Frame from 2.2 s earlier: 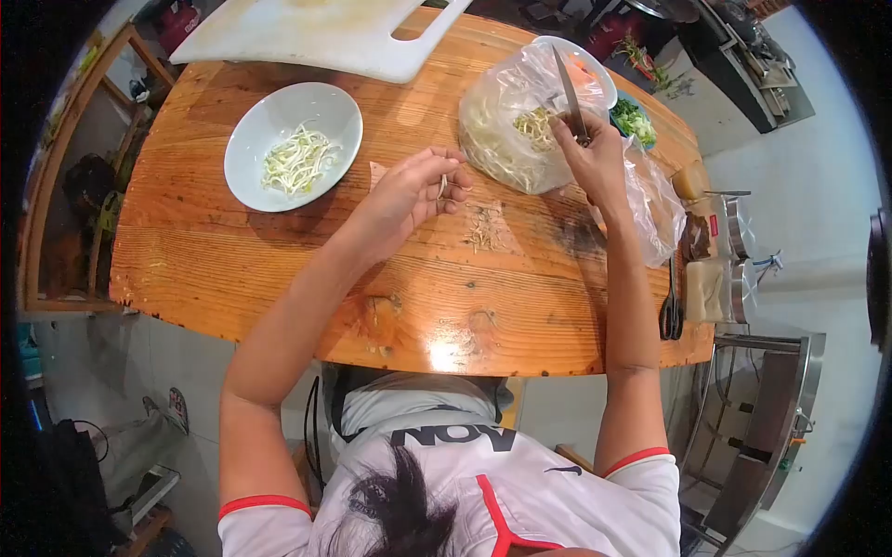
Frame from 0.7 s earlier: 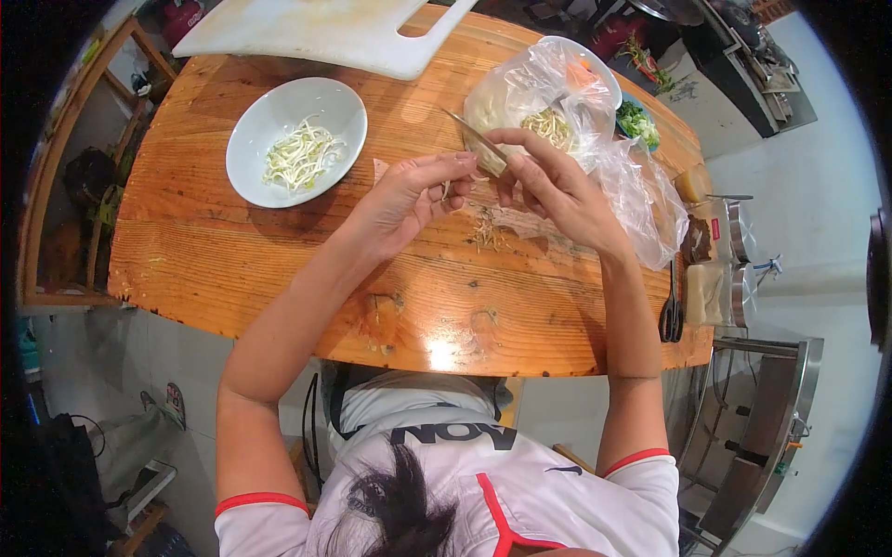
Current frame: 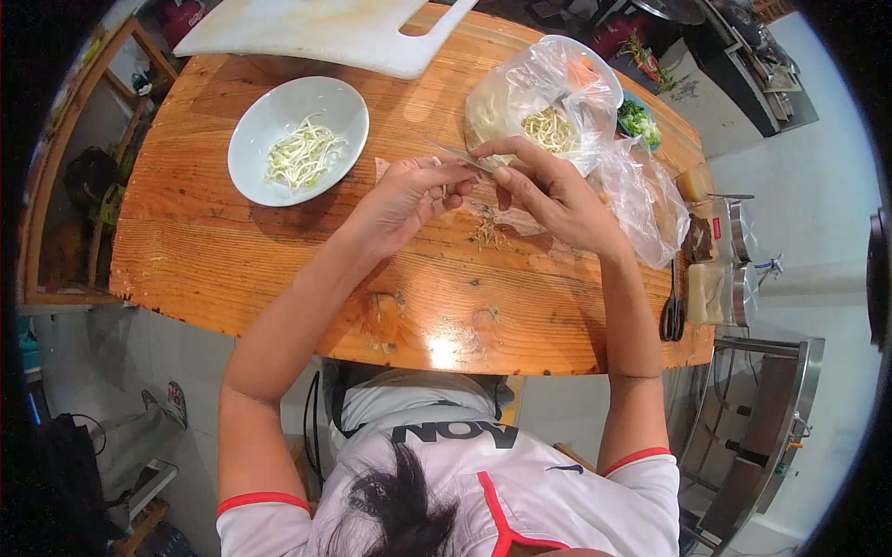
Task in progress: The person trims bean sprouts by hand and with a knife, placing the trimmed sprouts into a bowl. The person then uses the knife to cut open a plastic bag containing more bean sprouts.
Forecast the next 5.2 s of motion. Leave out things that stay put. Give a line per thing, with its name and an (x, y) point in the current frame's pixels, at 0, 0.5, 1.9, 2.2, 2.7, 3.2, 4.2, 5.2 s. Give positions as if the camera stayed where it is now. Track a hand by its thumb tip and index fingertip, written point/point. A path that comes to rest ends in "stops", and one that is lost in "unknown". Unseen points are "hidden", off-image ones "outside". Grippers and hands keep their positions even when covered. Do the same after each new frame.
kitchen knife with wooden handle: (481, 164) (475, 168) (579, 146) (586, 147) (551, 163) (500, 147) (478, 157) (536, 155)
handful of bean sprouts: (443, 192) (445, 194) hidden hidden (466, 186) (438, 185) (432, 185) (424, 167)
left hand: (465, 170)/(470, 168) (470, 174)/(472, 170) (462, 170)/(472, 153) (462, 187)/(469, 177) (501, 195)/(502, 191) (465, 163)/(466, 166) (453, 159)/(454, 159) (415, 141)/(436, 143)
right hand: (500, 172)/(484, 157) (497, 178)/(488, 166) (559, 148)/(562, 139) (565, 147)/(570, 142) (531, 200)/(532, 197) (521, 144)/(493, 145) (494, 166)/(481, 162) (516, 186)/(517, 185)

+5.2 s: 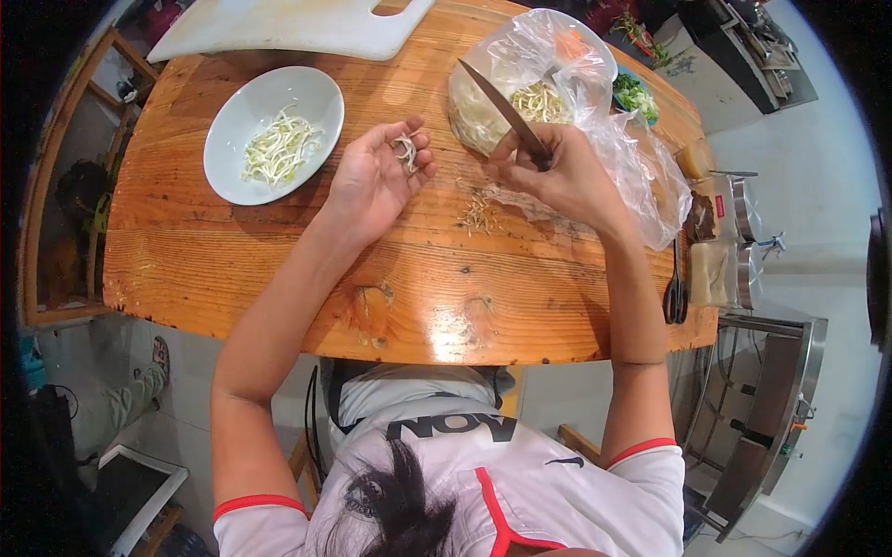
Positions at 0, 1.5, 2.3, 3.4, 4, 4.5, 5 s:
kitchen knife with wooden handle: (524, 132) (515, 140) (474, 150) (517, 155) (573, 94) (573, 122) (581, 113)
handful of bean sprouts: (406, 152) (448, 185) (431, 173) (399, 151) (402, 156) (410, 162) (412, 162)
left hand: (395, 124)/(417, 126) (474, 171)/(484, 171) (446, 151)/(452, 146) (409, 119)/(423, 117) (412, 124)/(430, 123) (423, 133)/(438, 131) (424, 134)/(440, 133)
right hand: (504, 166)/(505, 166) (488, 169)/(495, 176) (482, 153)/(465, 132) (492, 175)/(494, 173) (546, 111)/(545, 113) (554, 127)/(561, 119) (555, 115)/(564, 111)

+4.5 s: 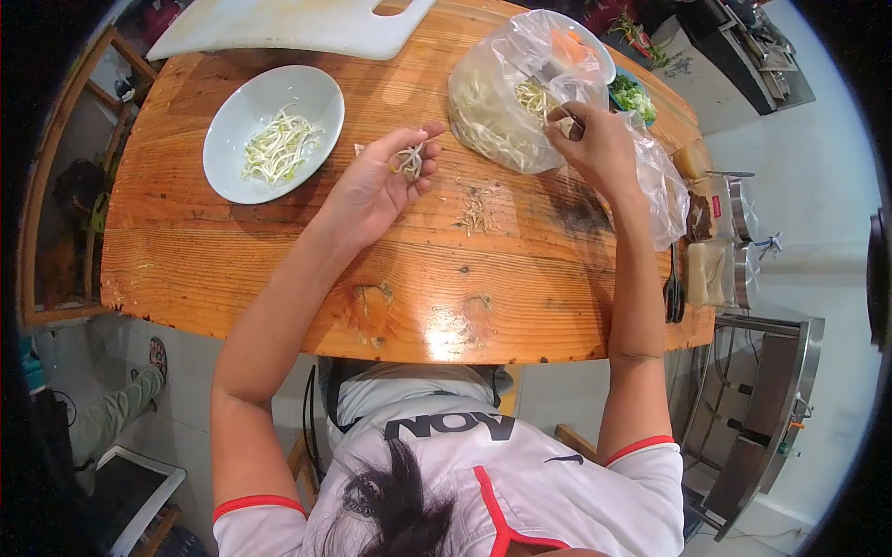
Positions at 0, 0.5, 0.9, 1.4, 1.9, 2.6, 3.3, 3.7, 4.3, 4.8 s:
kitchen knife with wooden handle: (571, 123) (579, 113) (565, 100) (518, 128) (470, 141) (458, 145) (516, 136) (559, 98) (578, 105) (561, 105)
handful of bean sprouts: (410, 162) (412, 161) (419, 172) (422, 172) (421, 172) (427, 180) (400, 148) (413, 161) (417, 162) (426, 171)
left hand: (422, 132)/(437, 130) (424, 133)/(439, 133) (446, 140)/(454, 142) (447, 143)/(456, 152) (441, 141)/(450, 144) (448, 152)/(453, 157) (400, 121)/(419, 120) (422, 130)/(436, 130) (429, 132)/(443, 134) (442, 136)/(456, 146)
right hand: (552, 128)/(559, 120) (553, 115)/(562, 111) (520, 124)/(524, 121) (490, 137)/(495, 121) (482, 145)/(459, 130) (475, 147)/(463, 140) (499, 169)/(502, 167) (546, 100)/(546, 90) (560, 106)/(567, 100) (505, 126)/(510, 119)

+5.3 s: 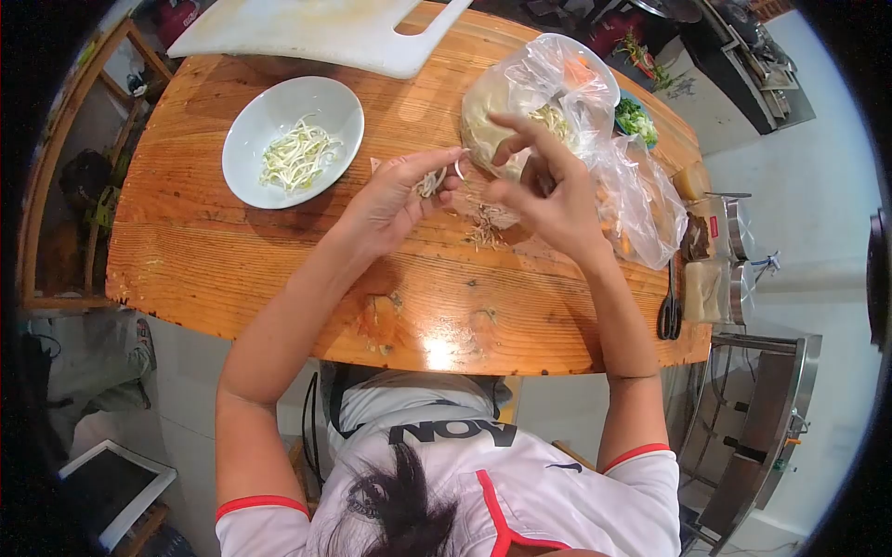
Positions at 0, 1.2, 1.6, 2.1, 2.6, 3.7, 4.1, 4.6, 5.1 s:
kitchen knife with wooden handle: (538, 164) (462, 155) (500, 149) (524, 159) (578, 124) (595, 125) (534, 151) (480, 150) (468, 151)
handful of bean sprouts: (432, 181) (433, 182) (414, 162) (419, 168) (433, 185) (438, 192) (447, 193) (416, 173) (418, 177)
left hand: (453, 150)/(462, 159) (446, 155)/(459, 152) (425, 131)/(439, 134) (418, 141)/(439, 142) (461, 160)/(466, 157) (465, 161)/(473, 158) (479, 188)/(483, 185) (441, 146)/(443, 145) (442, 150)/(446, 149)
right hand: (497, 180)/(498, 136) (481, 176)/(474, 149) (515, 158)/(501, 163) (517, 191)/(514, 182) (558, 121)/(570, 112) (547, 128)/(549, 131) (492, 173)/(492, 168) (499, 154)/(472, 130) (490, 162)/(465, 148)

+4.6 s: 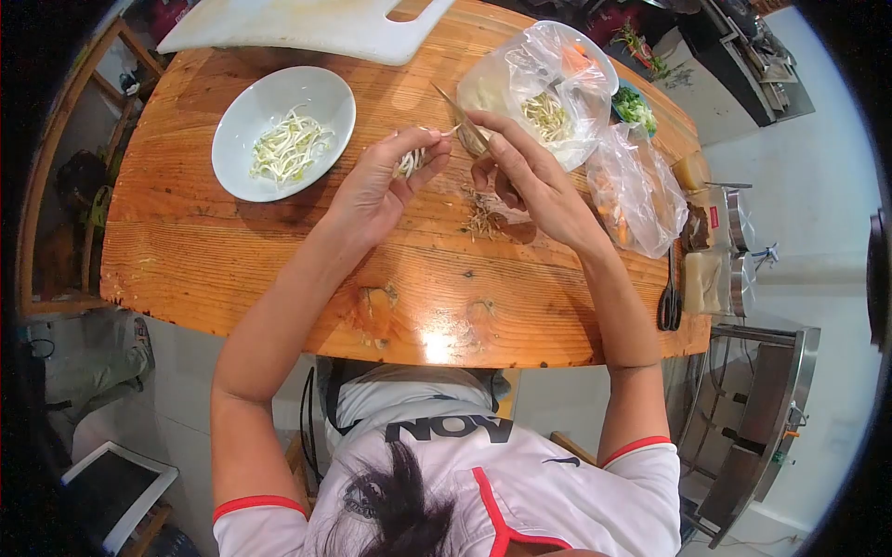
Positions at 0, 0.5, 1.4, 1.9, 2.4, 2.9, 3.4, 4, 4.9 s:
kitchen knife with wooden handle: (475, 136) (463, 138) (468, 144) (513, 158) (598, 96) (583, 116) (559, 108) (561, 108) (521, 140)
handful of bean sprouts: (410, 162) (412, 166) (411, 145) (411, 157) (414, 161) (424, 166) (426, 168) (427, 169) (429, 183)
left hand: (435, 133)/(437, 132) (436, 137)/(440, 136) (446, 145)/(447, 144) (417, 127)/(430, 127) (422, 125)/(439, 135) (430, 131)/(448, 144) (436, 135)/(452, 145) (440, 138)/(454, 149) (456, 150)/(472, 149)
right hand: (495, 140)/(467, 116) (486, 148)/(460, 135) (485, 148)/(470, 152) (496, 187)/(507, 190) (566, 105)/(565, 98) (562, 115)/(573, 113) (554, 124)/(558, 115) (556, 123)/(562, 116) (483, 152)/(479, 146)

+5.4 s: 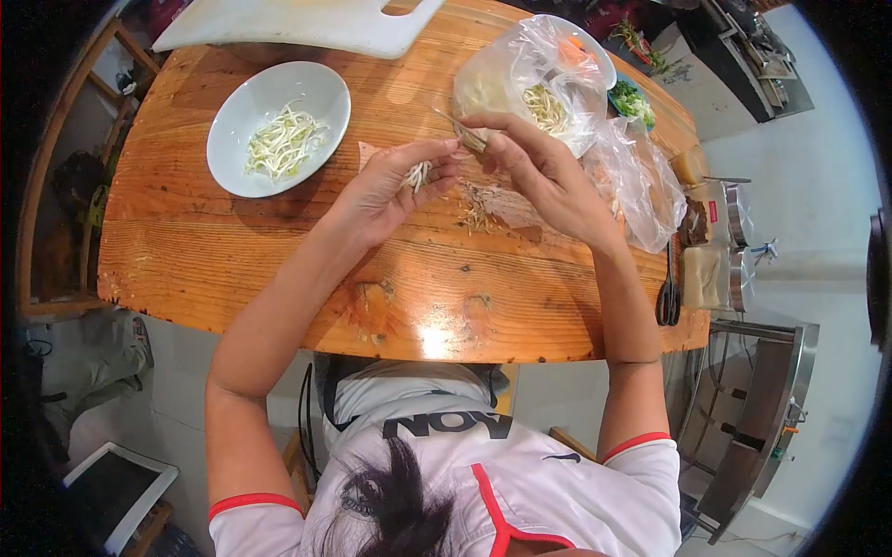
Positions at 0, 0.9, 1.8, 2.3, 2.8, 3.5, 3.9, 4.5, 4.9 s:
kitchen knife with wooden handle: (474, 139) (468, 147) (554, 118) (559, 109) (570, 100) (570, 101) (597, 115) (535, 149) (534, 157)
handful of bean sprouts: (418, 174) (423, 181) (405, 149) (416, 162) (408, 164) (413, 167) (418, 170) (436, 196) (442, 192)
left hand: (445, 145)/(453, 143) (453, 155)/(460, 156) (404, 113)/(425, 120) (417, 131)/(438, 133) (433, 122)/(433, 134) (436, 132)/(440, 137) (446, 136)/(446, 136) (471, 163)/(481, 162) (471, 158)/(477, 167)
right hand: (497, 139)/(472, 126) (483, 151)/(476, 148) (524, 139)/(521, 137) (546, 113)/(555, 102) (548, 113)/(567, 93) (551, 102)/(562, 96) (565, 123)/(571, 132) (493, 160)/(492, 175) (495, 167)/(499, 171)

